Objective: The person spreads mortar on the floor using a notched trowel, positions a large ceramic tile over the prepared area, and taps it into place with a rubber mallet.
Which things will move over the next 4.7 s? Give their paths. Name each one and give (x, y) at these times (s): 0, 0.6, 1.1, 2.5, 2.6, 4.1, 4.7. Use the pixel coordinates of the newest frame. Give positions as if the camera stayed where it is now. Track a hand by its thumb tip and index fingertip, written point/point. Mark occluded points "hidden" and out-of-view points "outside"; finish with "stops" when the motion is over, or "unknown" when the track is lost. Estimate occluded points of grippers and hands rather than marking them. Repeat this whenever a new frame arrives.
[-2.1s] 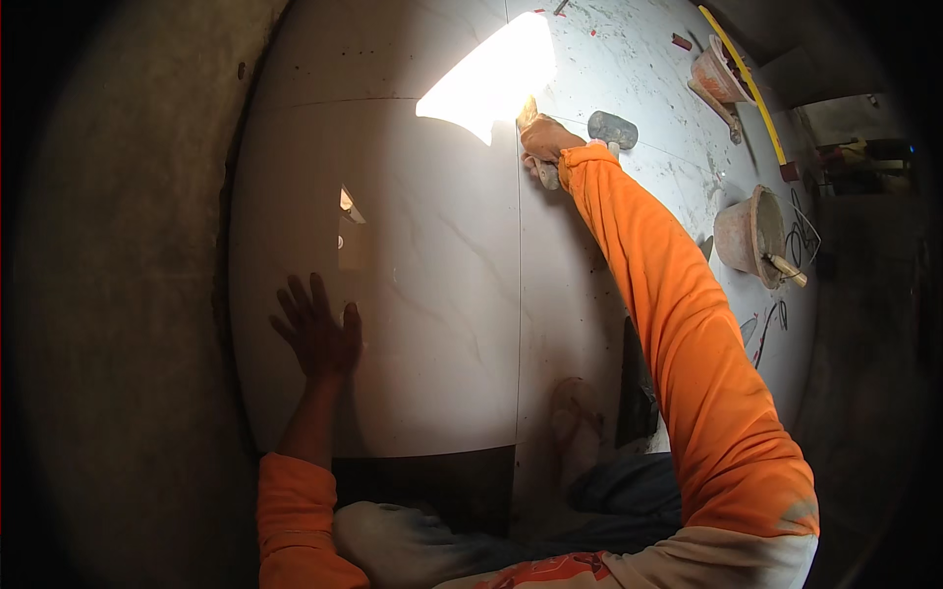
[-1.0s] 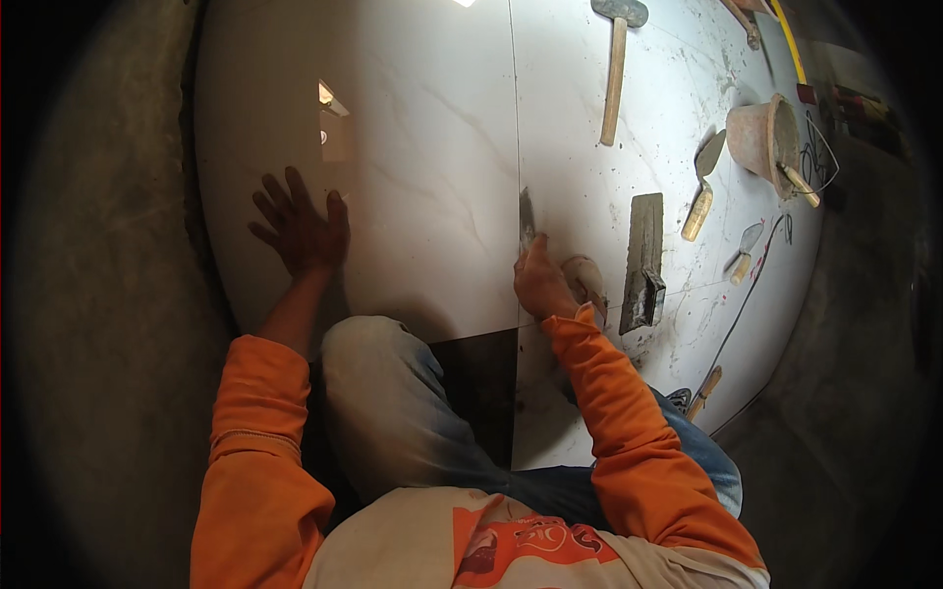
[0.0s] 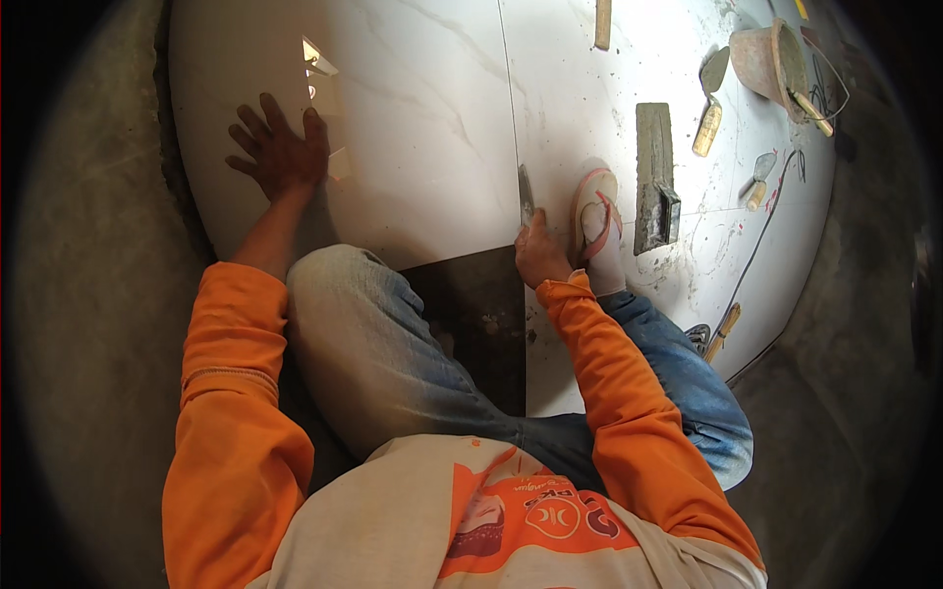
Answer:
small narrow-bladed trowel: (528, 202) (542, 301) (504, 336) (554, 283) (554, 283) hidden hidden
rubber mallet with wooden handle: (603, 18) (603, 18) (603, 18) (630, 66) (618, 104) (439, 278) (434, 278)
left hand: (314, 113)/(266, 95) (305, 113)/(257, 97) (499, 141)/(509, 93) (505, 17)/outside (507, 31)/outside unknown
right hand: (522, 237)/(538, 216) (538, 324)/(545, 310) (498, 330)/(499, 314) (590, 110)/(593, 129) (579, 141)/(584, 158) (472, 312)/(484, 308) (483, 308)/(495, 303)

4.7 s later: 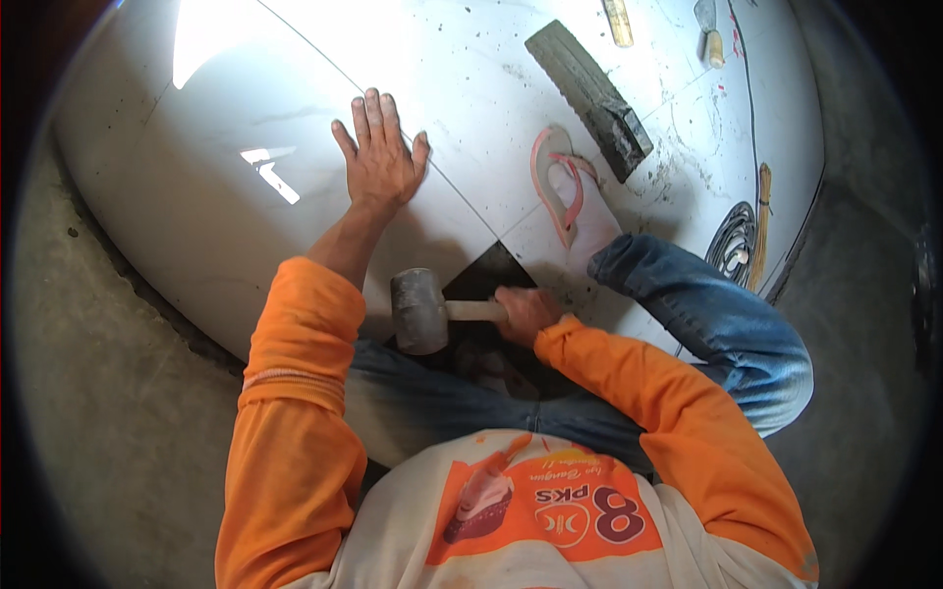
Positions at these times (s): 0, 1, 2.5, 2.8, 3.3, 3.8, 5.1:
rubber mallet with wooden handle: (443, 311) (455, 279) (273, 279) (250, 292) (295, 257) (312, 285) (384, 267)
left hand: (421, 128)/(383, 90) (441, 126)/(402, 88) (143, 196)/(117, 213) unknown
right hand: (500, 312)/(509, 302) (504, 297)/(510, 284) (356, 274)/(371, 252) (324, 268)/(340, 245) (374, 268)/(394, 246) (385, 295)/(406, 273) (447, 276)/(469, 258)

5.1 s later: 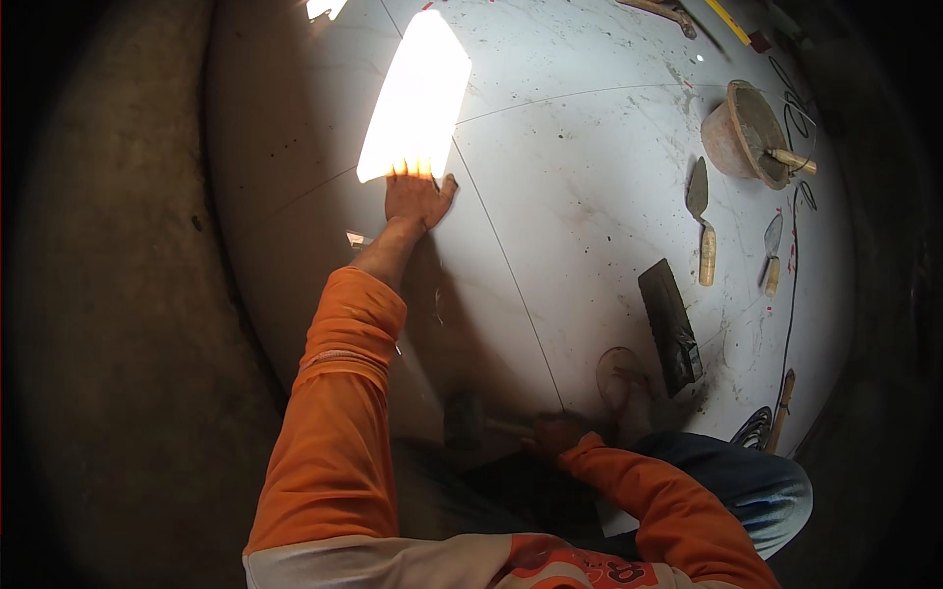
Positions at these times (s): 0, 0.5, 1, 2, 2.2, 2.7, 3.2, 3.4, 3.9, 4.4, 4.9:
rubber mallet with wooden handle: (480, 424) (497, 411) (463, 405) (436, 352) (449, 359) (443, 384) (460, 371) (470, 380) (501, 383) (518, 392) (466, 427)
left hand: (446, 175)/(416, 146) (317, 309)/(282, 294) (381, 421)/(343, 410) (376, 212)/(341, 185) (379, 198)/(345, 170) unknown
right hand: (519, 443)/(538, 432) (530, 432)/(550, 426) (506, 428)/(519, 425) (479, 389)/(496, 389) (486, 395)/(504, 396) (481, 409)/(499, 404) (489, 399)/(508, 398) (497, 403)/(516, 405) (531, 413)/(546, 416) (537, 426)/(550, 422) (499, 448)/(519, 450)

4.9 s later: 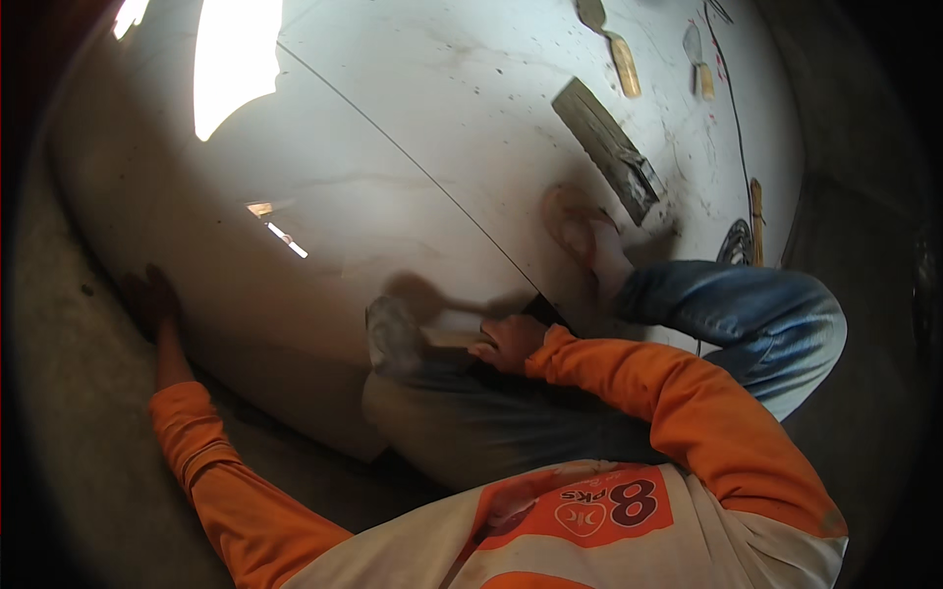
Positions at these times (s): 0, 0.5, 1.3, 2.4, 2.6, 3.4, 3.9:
rubber mallet with wooden handle: (414, 342) (393, 357) (575, 304) (668, 124) stops
rectangular notched trowel: (609, 152) (609, 152) (609, 152) (607, 159) (633, 151) (696, 233) (700, 224)
left hand: (145, 269)/(123, 278) (140, 271)/(118, 278) (429, 216)/(399, 183) (523, 284)/(487, 280) (506, 199)/(460, 197) (611, 137)/(583, 113) (531, 188)/(492, 173)
right hand: (462, 348)/(487, 340) (435, 382)/(464, 367) (614, 289)/(635, 260) (617, 153)/(617, 133) (639, 169)/(636, 150) (704, 197)/(699, 186) (596, 194)/(575, 157)

